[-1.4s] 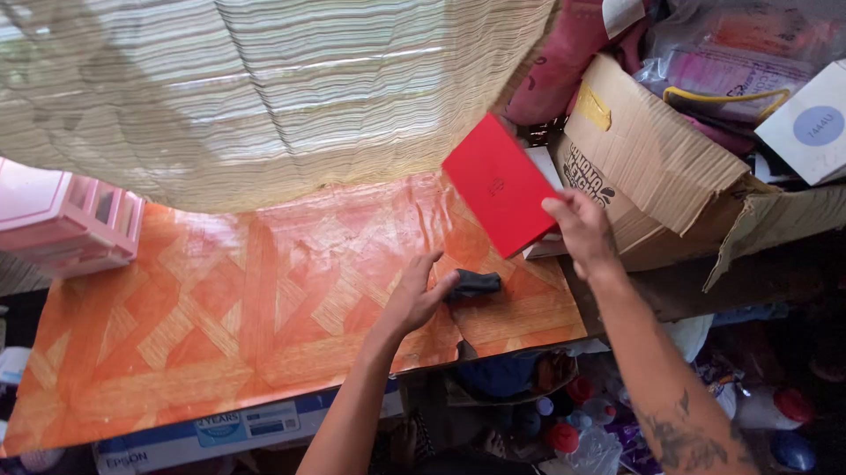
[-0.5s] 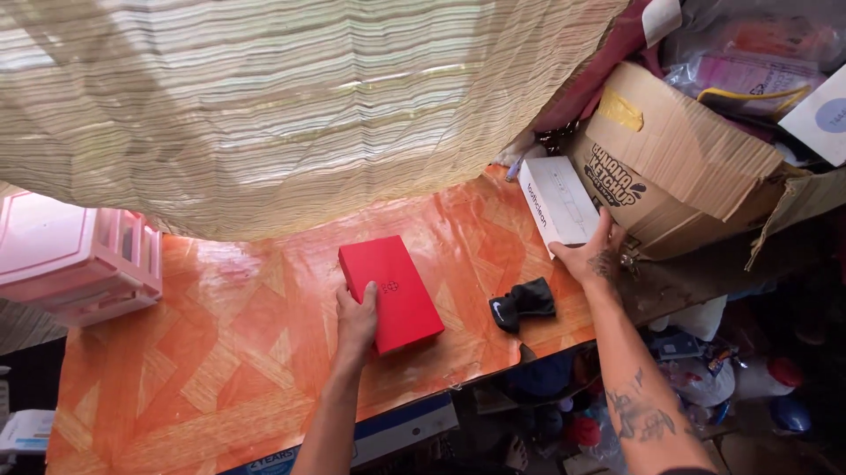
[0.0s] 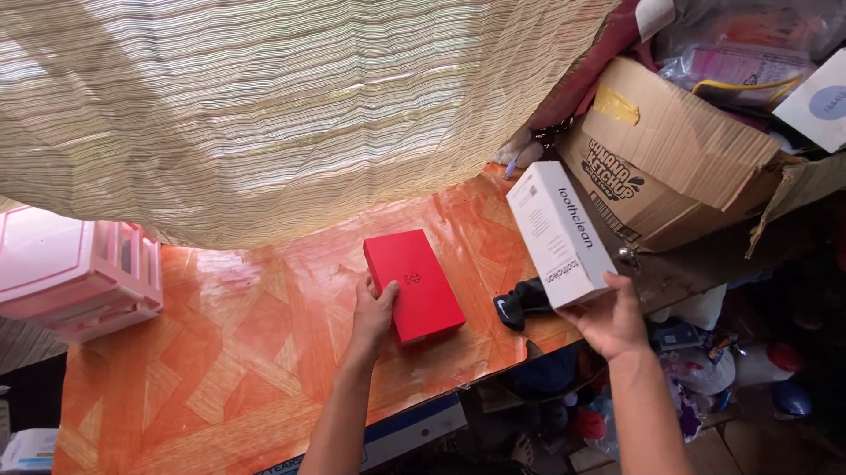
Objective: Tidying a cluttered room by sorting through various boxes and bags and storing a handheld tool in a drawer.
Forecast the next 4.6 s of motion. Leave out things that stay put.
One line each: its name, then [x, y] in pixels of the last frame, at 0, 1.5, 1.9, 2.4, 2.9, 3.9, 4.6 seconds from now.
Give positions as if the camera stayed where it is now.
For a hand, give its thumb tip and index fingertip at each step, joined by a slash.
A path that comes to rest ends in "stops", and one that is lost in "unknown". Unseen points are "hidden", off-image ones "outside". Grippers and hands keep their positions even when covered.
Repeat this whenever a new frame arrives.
white toothclean box: [560, 234] outside outside outside outside outside outside
left hand: [392, 280]/[376, 271] outside outside outside outside outside outside
right hand: [607, 275]/[579, 258] outside outside outside outside outside outside

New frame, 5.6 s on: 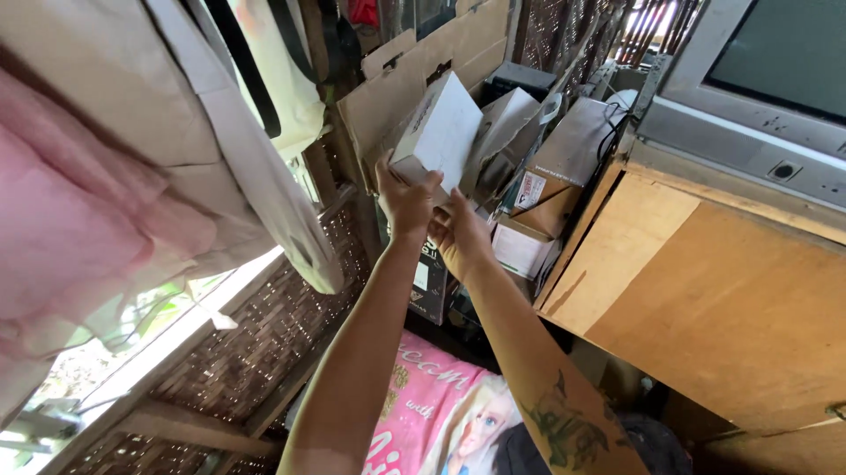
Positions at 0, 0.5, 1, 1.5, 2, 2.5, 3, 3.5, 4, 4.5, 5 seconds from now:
white toothclean box: [436, 135] [459, 144] [376, 214] stops
left hand: [437, 174]/[390, 147] [450, 183]/[442, 138] [454, 330]/[459, 316] outside outside unknown
right hand: [456, 189]/[438, 201] [462, 222]/[446, 227] [530, 311]/[515, 300] outside outside unknown

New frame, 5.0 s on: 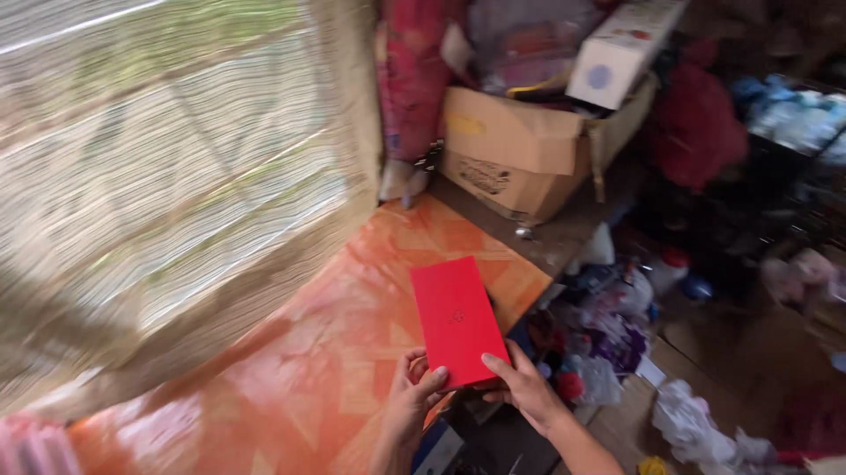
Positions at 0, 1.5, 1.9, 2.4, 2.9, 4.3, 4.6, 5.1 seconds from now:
red flat box: [457, 321] outside outside outside outside hidden hidden hidden
left hand: [440, 369]/[430, 353] outside outside outside outside outside outside outside
right hand: [490, 359]/[485, 344] outside outside outside outside outside outside outside

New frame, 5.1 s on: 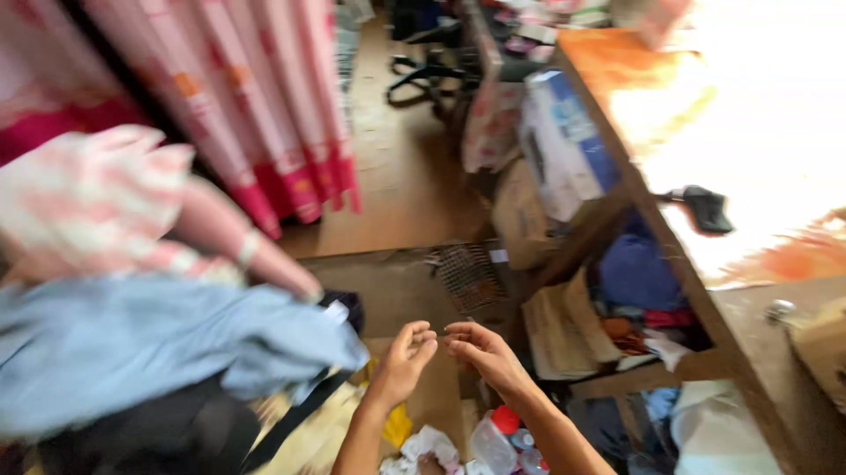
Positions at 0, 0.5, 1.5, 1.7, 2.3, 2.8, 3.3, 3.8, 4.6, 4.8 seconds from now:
pink princess bolster pillow: hidden outside outside outside outside outside outside [787, 231] [569, 375] [515, 429]
left hand: [432, 344]/[427, 326] [522, 240]/[522, 229] [657, 147]/[665, 152] [667, 156]/[672, 163] [700, 168]/[705, 180] [721, 172]/[723, 186] [734, 166]/[728, 183] [806, 171]/[804, 210] [634, 361]/[605, 382] [590, 436]/[567, 450]
right hand: [456, 343]/[448, 331] [538, 238]/[533, 234] [669, 158]/[667, 161] [683, 164]/[680, 169] [792, 172]/[795, 180] outside outside [818, 254]/[840, 257] [487, 340]/[505, 339] [447, 407]/[466, 399]

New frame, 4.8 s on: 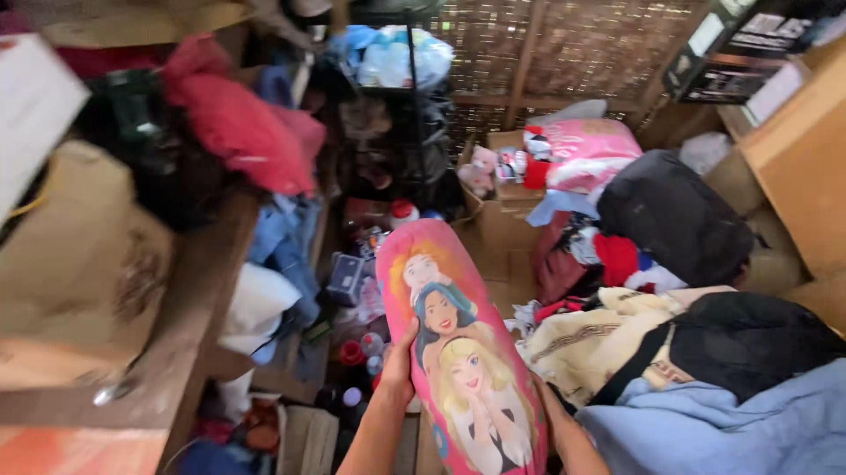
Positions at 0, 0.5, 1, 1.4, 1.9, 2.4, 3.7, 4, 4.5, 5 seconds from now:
pink princess bolster pillow: [459, 350] [482, 290] [490, 214] [503, 173] [547, 121] [555, 111] stops
left hand: [414, 322]/[429, 320] [464, 241]/[449, 248] [486, 168]/[474, 160] [503, 112]/[496, 101] [545, 83]/[542, 77] [526, 98]/[525, 93] [377, 225]/[367, 228] [337, 275]/[326, 278] [115, 297]/[87, 305] [3, 203]/outside
right hand: [527, 377]/[499, 387] [516, 287]/[507, 289] [515, 211]/[509, 211] [532, 152]/[513, 162] [556, 110]/[551, 116] [557, 104]/[554, 107] [392, 201]/[386, 210] [344, 238]/[337, 247] [150, 130]/[138, 134] [95, 40]/[89, 47]

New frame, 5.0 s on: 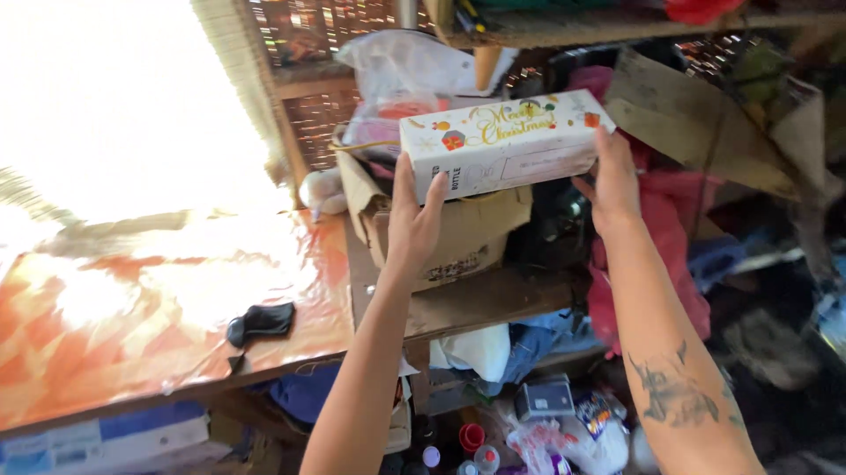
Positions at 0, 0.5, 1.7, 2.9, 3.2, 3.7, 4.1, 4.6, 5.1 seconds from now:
white Christmas water bottle box: [506, 142] [700, 366] outside hidden hidden hidden hidden hidden hidden
left hand: [440, 182]/[409, 152] [591, 329]/[585, 319] outside unknown
right hand: [609, 134]/[602, 129] [839, 460]/[841, 442] outside unknown

